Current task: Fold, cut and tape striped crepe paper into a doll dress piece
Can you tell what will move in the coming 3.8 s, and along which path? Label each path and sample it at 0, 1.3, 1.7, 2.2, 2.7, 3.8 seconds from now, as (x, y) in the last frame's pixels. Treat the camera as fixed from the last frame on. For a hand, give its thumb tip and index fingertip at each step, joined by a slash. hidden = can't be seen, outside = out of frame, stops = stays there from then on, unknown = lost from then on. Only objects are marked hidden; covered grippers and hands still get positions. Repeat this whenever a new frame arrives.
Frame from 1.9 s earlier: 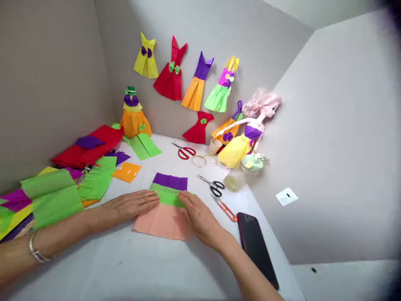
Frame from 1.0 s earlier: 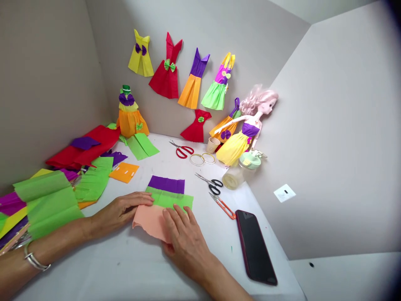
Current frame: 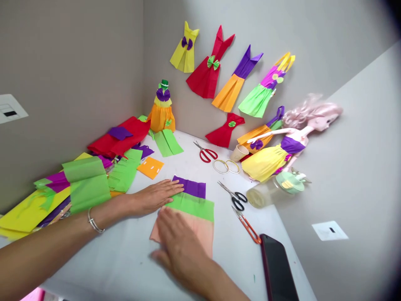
left hand: (171, 200)/(184, 190) (179, 204)/(180, 186) (177, 202)/(176, 181) (175, 200)/(177, 180) (164, 207)/(183, 207) (155, 227)/(166, 214)
right hand: (155, 253)/(159, 217) (181, 205)/(184, 188) (184, 203)/(193, 187) (191, 203)/(197, 189) (222, 246)/(214, 222) (216, 228)/(212, 204)

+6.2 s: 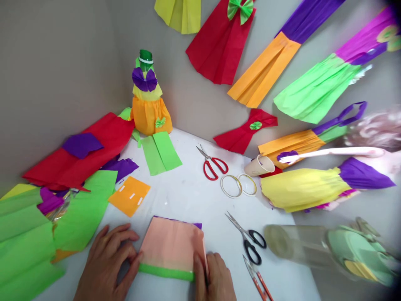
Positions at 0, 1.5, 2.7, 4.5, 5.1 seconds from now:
striped purple, green and peach crepe paper: (172, 247) (177, 247) (176, 249) (171, 289) (163, 292)
left hand: (140, 257)/(133, 259) (138, 257)/(162, 241) (150, 233)/(143, 226) (122, 290)/(142, 227) (132, 296)/outside
right hand: (199, 259)/(200, 270) outside/(155, 266) outside/(206, 280) (212, 287)/(192, 257) outside/(199, 290)

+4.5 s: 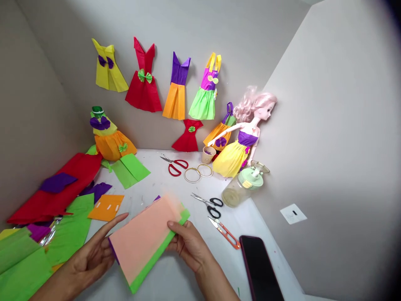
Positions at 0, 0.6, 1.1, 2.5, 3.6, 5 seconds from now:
striped purple, green and peach crepe paper: (148, 241) (149, 257) (147, 257) (153, 238) (153, 237) (156, 239)
left hand: (114, 252)/(122, 215) (125, 268)/(143, 265) (125, 273)/(142, 267) (139, 247)/(132, 251) (138, 247)/(131, 254) (148, 238)/(150, 231)
right hand: (169, 223)/(162, 221) (181, 252)/(168, 237) (166, 272)/(156, 268) (173, 246)/(168, 259) (173, 244)/(169, 256) (168, 237)/(163, 234)

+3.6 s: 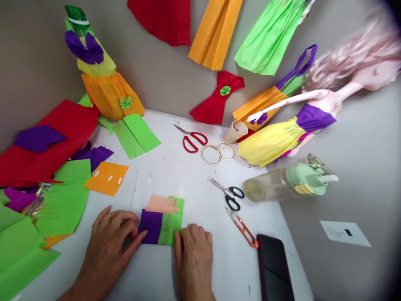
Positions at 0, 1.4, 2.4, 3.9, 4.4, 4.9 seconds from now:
striped purple, green and peach crepe paper: (161, 221) (168, 240) (168, 189) (145, 179) (149, 189) (149, 190)
red-handled scissors: (191, 138) (191, 138) (191, 138) (191, 171) (195, 177) (195, 177)
left hand: (143, 231)/(135, 235) (157, 234)/(159, 221) (173, 203)/(173, 193) (152, 188)/(153, 181) (159, 194)/(163, 186) (159, 195)/(161, 183)
right hand: (184, 232)/(178, 243) (188, 252)/(178, 235) (249, 207)/(238, 204) (197, 174)/(198, 160) (170, 200)/(170, 201) (172, 198)/(175, 202)

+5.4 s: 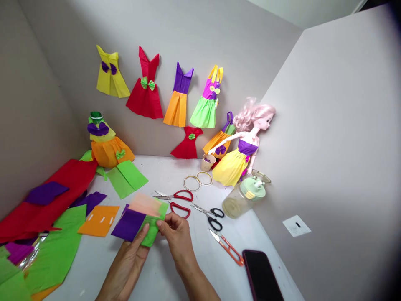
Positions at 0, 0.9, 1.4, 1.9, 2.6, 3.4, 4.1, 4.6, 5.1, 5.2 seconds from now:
striped purple, green and peach crepe paper: (140, 220) (141, 216) (138, 218) (131, 213) (130, 215) (137, 217) stops
red-handled scissors: (176, 201) (176, 201) (176, 201) (172, 200) (173, 240) (176, 243) (173, 243) stops
left hand: (151, 224)/(150, 213) (153, 228)/(148, 210) (147, 222)/(145, 211) (136, 220)/(134, 208) (137, 223)/(136, 214) (149, 224)/(145, 217) (148, 223)/(146, 212) (147, 226)/(146, 218) stops
right hand: (157, 221)/(160, 226) (157, 221)/(160, 229) (164, 216)/(162, 222) (178, 209)/(175, 195) (157, 266)/(161, 234) (161, 265)/(164, 249) (167, 262)/(159, 245) (157, 265)/(164, 249) (158, 262)/(167, 255) (158, 262)/(170, 256)

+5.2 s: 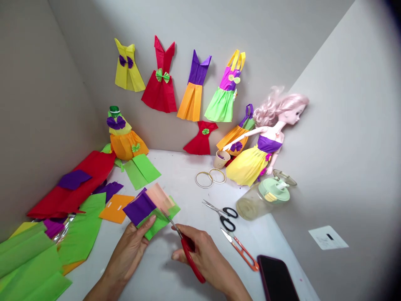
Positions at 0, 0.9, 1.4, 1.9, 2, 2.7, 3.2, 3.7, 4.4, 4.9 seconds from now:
striped purple, green and peach crepe paper: (151, 211) (152, 211) (152, 211) (152, 211) (152, 211) (155, 213) (154, 214) (158, 218) (159, 216) (161, 219)
left hand: (160, 220)/(158, 211) (162, 219)/(158, 213) (163, 220)/(159, 215) (162, 218)/(160, 211) (162, 218)/(159, 206) (167, 221)/(163, 206) (168, 222)/(164, 206) (168, 223)/(166, 209) (171, 223)/(165, 208) (173, 225)/(171, 212)
right hand: (170, 255)/(181, 250) (169, 252)/(176, 244) (169, 253)/(182, 248) (168, 255)/(176, 240) (167, 256)/(176, 240) (167, 254)/(182, 247) (168, 252)/(179, 247) (168, 251)/(180, 242) (168, 250)/(182, 244) (169, 249)/(183, 238)

